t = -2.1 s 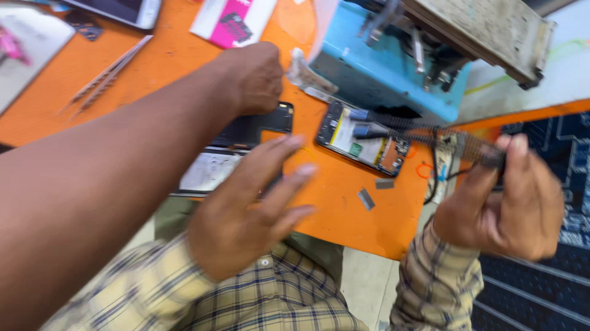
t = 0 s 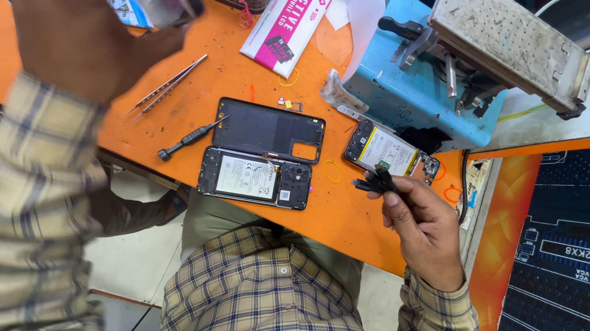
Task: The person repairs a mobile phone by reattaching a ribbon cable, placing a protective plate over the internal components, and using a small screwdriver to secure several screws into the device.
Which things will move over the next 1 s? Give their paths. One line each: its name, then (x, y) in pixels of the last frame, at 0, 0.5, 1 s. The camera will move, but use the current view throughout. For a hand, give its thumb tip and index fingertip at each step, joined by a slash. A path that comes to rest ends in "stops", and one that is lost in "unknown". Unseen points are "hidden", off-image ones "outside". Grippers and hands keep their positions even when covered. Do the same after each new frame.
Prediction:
black multi-connector charging cable: (383, 182) (377, 187) (389, 203)
smartphone in a black case: (171, 11) (273, 96) (303, 123)
left hand: (179, 51)/(148, 10) (232, 70)/(294, 93) (264, 90)/(303, 88)
right hand: (390, 197)/(383, 182) (380, 194)/(383, 179) (349, 200)/(378, 170)

